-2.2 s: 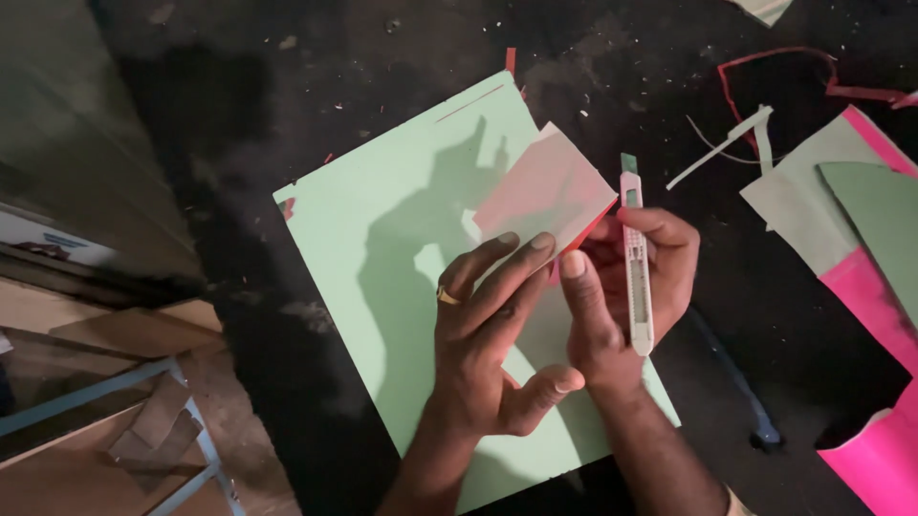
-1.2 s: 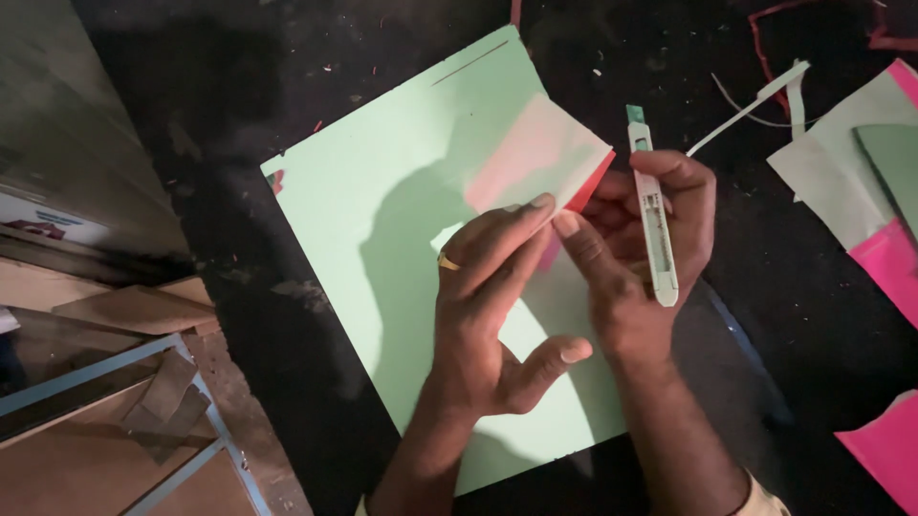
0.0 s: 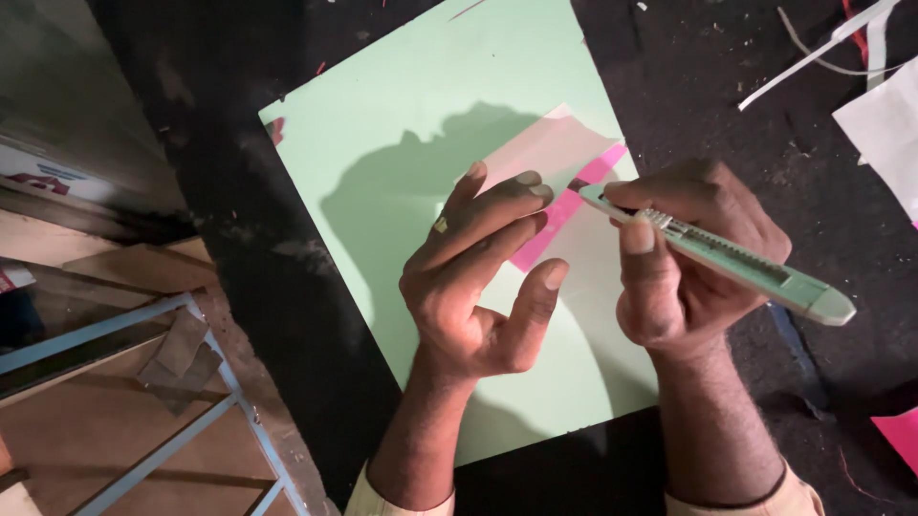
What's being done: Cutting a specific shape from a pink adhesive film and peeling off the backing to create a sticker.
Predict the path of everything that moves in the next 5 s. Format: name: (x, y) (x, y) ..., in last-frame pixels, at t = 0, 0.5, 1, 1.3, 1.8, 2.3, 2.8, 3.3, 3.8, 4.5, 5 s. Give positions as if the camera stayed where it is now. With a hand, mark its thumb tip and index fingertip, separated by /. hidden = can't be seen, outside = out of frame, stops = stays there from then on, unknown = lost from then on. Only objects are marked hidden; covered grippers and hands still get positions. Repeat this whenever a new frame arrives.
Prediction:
pink adhesive film with white backing: (556, 172) (540, 152) (554, 152) (559, 157) (534, 172) (530, 173) (521, 178) (529, 163) (553, 154) (523, 164) (519, 216)
white utility knife: (713, 251) (753, 209) (643, 230) (653, 230) (613, 233) (634, 230) (645, 227) (652, 219) (647, 224) (714, 180) (626, 176)
left hand: (551, 254)/(541, 216) (529, 248)/(524, 192) (575, 285)/(544, 191) (564, 296)/(548, 214) (513, 216)/(497, 184) (519, 220)/(506, 177) (518, 217)/(518, 205) (520, 221)/(514, 216) (517, 203)/(515, 175) (519, 211)/(506, 173) (493, 257)/(504, 236)
right hand: (639, 206)/(627, 199) (716, 171)/(737, 151) (562, 200)/(620, 181) (568, 195)/(625, 176) (547, 212)/(597, 194) (568, 211)/(624, 191) (580, 209)/(626, 170) (575, 193)/(634, 170) (568, 196)/(640, 175) (633, 162)/(687, 142) (587, 196)/(597, 164)

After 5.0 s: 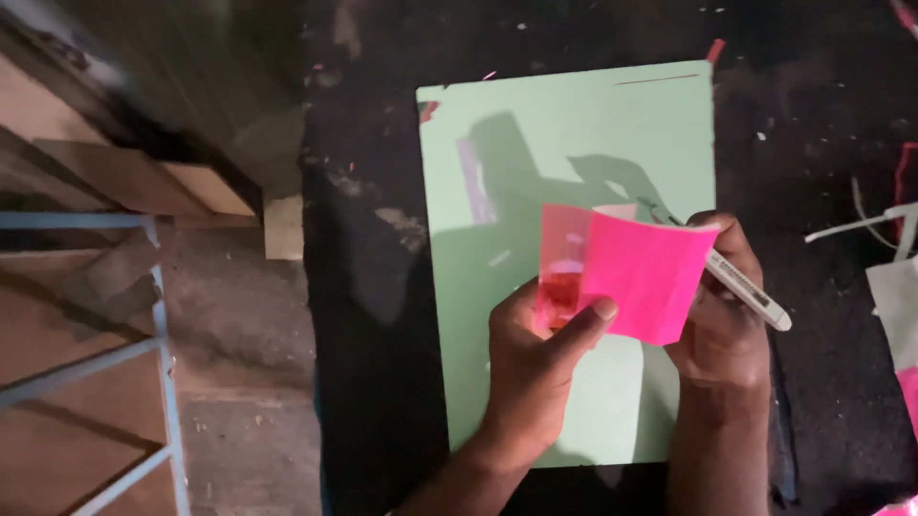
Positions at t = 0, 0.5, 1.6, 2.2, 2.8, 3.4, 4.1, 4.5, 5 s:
pink adhesive film with white backing: (624, 272) (617, 287) (574, 245) (569, 248) (573, 243) (581, 238) (579, 239) (571, 236) (595, 232)
white utility knife: (721, 271) (707, 271) (647, 232) (636, 228) (636, 219) (647, 247) (659, 225) (651, 216) (671, 217)
left hand: (613, 302)/(611, 285) (599, 315)/(573, 274) (569, 266)/(496, 208) (569, 268)/(496, 203) (576, 276)/(513, 200) (573, 276)/(511, 199) (566, 269)/(496, 212) (574, 266)/(495, 202) (596, 273)/(562, 197)
right hand: (682, 276)/(695, 253) (668, 266)/(680, 257) (592, 240)/(634, 208) (574, 258)/(626, 203) (565, 270)/(638, 195) (585, 249)/(623, 210) (607, 242)/(655, 202) (593, 242)/(658, 196) (614, 240)/(672, 208)

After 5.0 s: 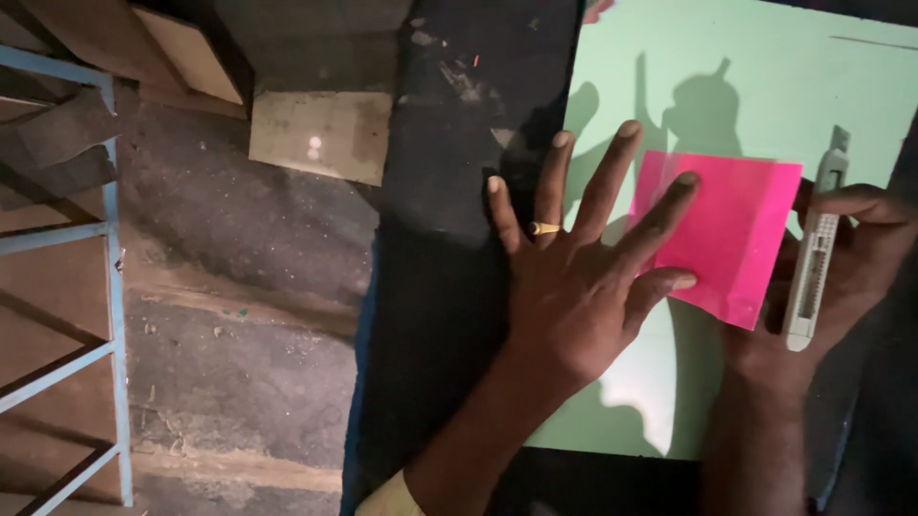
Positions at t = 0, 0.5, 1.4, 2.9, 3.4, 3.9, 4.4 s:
pink adhesive film with white backing: (710, 232) (735, 234) (748, 233) (697, 223) (667, 225) (712, 230) (673, 221)
white utility knife: (818, 241) (847, 246) (847, 273) (813, 223) (829, 231) (860, 231) (810, 219)
left hand: (695, 281)/(691, 181) (705, 291)/(717, 190) (709, 293)/(728, 190) (647, 126)/(639, 146) (634, 133)/(626, 163) (656, 167)/(648, 155) (645, 176)/(695, 82)
right hand: (733, 249)/(812, 227) (722, 261)/(832, 216) (714, 244)/(799, 208) (757, 245)/(824, 189) (722, 219)/(828, 194) (775, 237)/(830, 219) (730, 215)/(796, 188)

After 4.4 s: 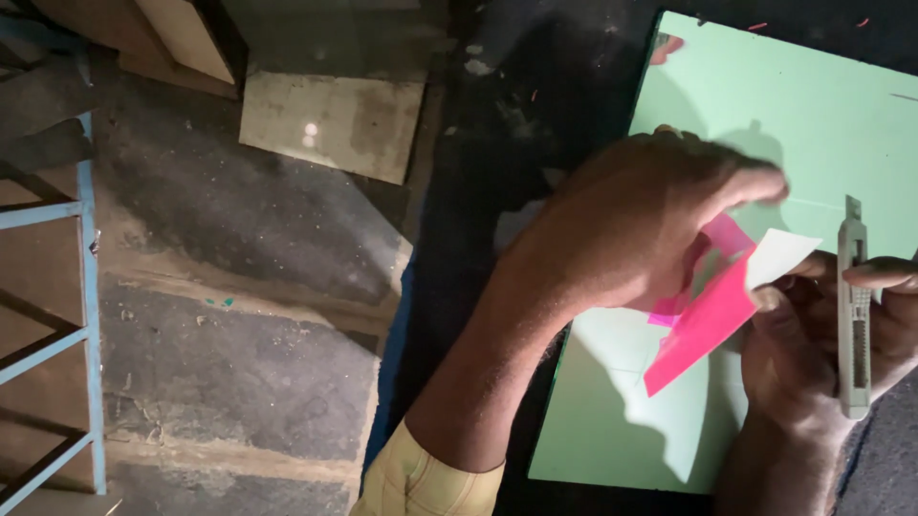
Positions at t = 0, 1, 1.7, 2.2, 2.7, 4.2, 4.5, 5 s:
pink adhesive film with white backing: (720, 298) (761, 334) (766, 328) (749, 338) (755, 355) (814, 337) (817, 334) (803, 332)
white utility knife: (853, 311) hidden (877, 375) (876, 359) (875, 344) (896, 413) (894, 434) (877, 451)
left hand: (704, 256)/(777, 179) (708, 265)/(702, 262) (742, 277)/(719, 252) (740, 282)/(737, 263) (755, 309)/(823, 234) (779, 306)/(782, 261) (784, 309)/(801, 241) (774, 293)/(786, 248)
right hand: (769, 292)/(842, 279) (878, 337)/(912, 290) (783, 297)/(821, 289) unknown

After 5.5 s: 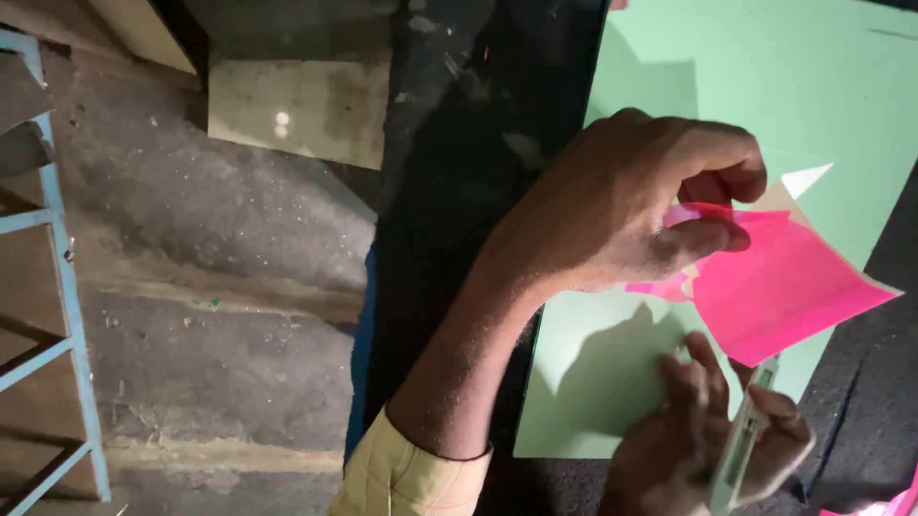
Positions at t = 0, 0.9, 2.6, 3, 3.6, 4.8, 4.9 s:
pink adhesive film with white backing: (775, 280) (786, 270) (774, 269) (748, 286) (743, 287) (702, 251) (700, 251)
white utility knife: (744, 434) (778, 392) (882, 304) (841, 290) (832, 298) (855, 258) (850, 258)
left hand: (741, 242)/(747, 188) (745, 229)/(743, 186) (732, 239)/(717, 216) (706, 241)/(701, 214) (700, 274)/(700, 216) (650, 240)/(644, 205) (657, 243)/(654, 193)
right hand: (689, 369)/(748, 389) (693, 290)/(806, 323) (791, 245)/(822, 224) (788, 261)/(779, 259) (803, 233)/(811, 216) (789, 242)/(801, 234) (786, 241)/(804, 231)

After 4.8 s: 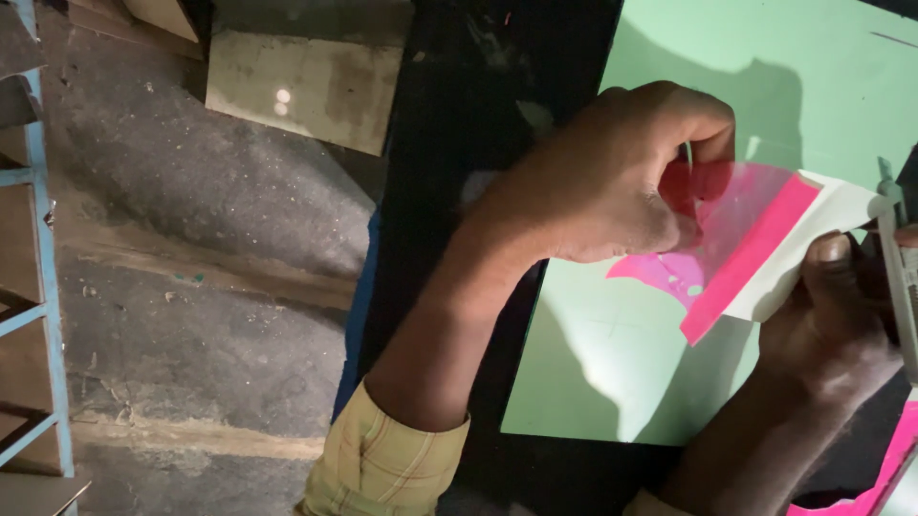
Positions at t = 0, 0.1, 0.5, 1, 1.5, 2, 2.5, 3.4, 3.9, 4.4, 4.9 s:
pink adhesive film with white backing: (746, 251) (742, 250) (755, 244) (810, 291) (909, 342) (887, 338) (892, 340) (847, 310) (858, 283) (820, 225) (799, 195)
white utility knife: (901, 272) (896, 272) (905, 266) outside hidden hidden hidden hidden hidden (897, 268) (893, 240)
left hand: (700, 235)/(704, 197) (707, 239)/(714, 185) (709, 225)/(750, 158) (775, 295)/(810, 176) (804, 263)/(784, 282) (782, 283)/(781, 270) (813, 263)/(806, 252) (786, 253)/(767, 242) (771, 232)/(765, 228) (727, 193)/(716, 205) (733, 161)/(724, 165)
right hand: (832, 249)/(846, 242) (829, 248)/(850, 240) (838, 232)/(855, 212) (874, 269)/(861, 267) outside (785, 309)/(771, 297) (861, 275)/(848, 256) (855, 274)/(848, 240) (897, 291)/(861, 230) (838, 236)/(883, 208) (818, 211)/(907, 190)

